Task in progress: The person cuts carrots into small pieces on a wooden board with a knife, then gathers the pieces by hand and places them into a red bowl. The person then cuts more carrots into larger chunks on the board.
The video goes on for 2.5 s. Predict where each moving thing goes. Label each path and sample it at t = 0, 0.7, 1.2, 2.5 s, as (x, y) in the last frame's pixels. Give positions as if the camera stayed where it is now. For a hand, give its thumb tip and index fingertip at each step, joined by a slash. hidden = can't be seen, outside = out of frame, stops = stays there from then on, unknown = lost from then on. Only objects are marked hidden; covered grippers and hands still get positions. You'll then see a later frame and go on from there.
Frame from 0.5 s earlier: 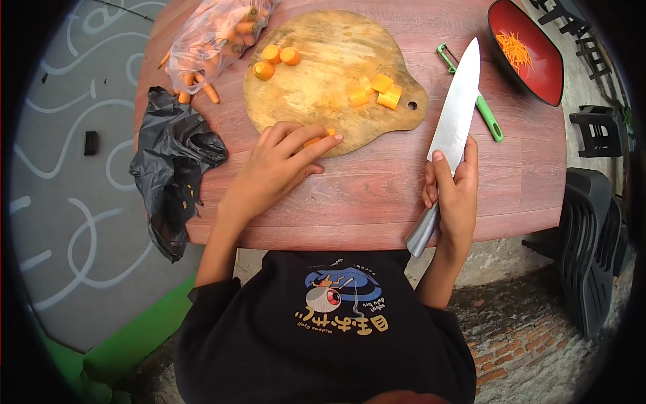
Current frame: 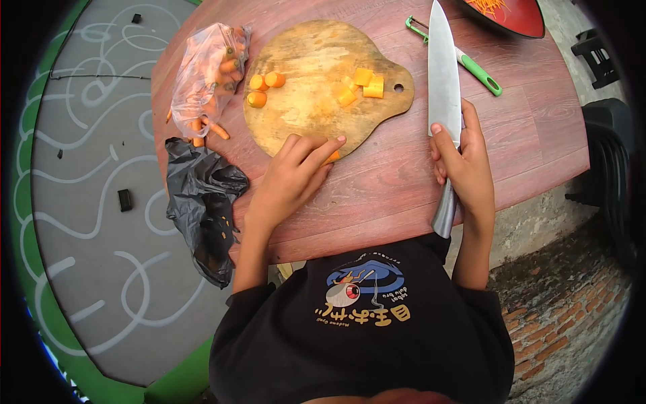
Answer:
thin orange carrot slices: (331, 157) (320, 144) (351, 91) (313, 107)
left hand: (327, 172)/(342, 139) (324, 146)/(330, 109) (348, 90)/(339, 54) (316, 116)/(301, 72)
right hand: (433, 125)/(439, 102) (429, 130)/(438, 104) (430, 132)/(440, 104) (420, 135)/(431, 107)

